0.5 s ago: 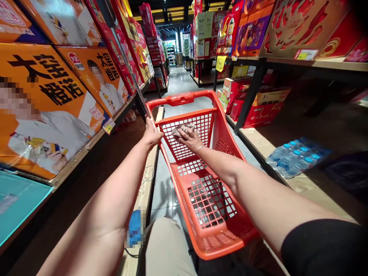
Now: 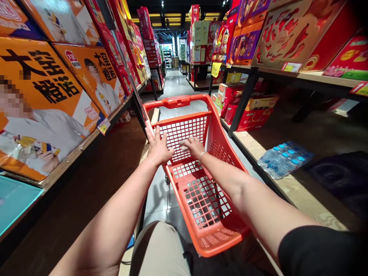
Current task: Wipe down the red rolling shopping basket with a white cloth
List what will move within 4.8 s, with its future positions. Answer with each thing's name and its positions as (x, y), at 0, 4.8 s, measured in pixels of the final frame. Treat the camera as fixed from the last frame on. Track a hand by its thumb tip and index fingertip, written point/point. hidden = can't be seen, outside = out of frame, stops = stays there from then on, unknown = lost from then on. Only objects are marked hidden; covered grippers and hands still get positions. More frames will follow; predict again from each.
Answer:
white cloth: (185, 146) (172, 198)
left hand: (174, 150)/(166, 133) (167, 144)/(155, 130)
right hand: (188, 147)/(182, 143) (170, 207)/(163, 201)

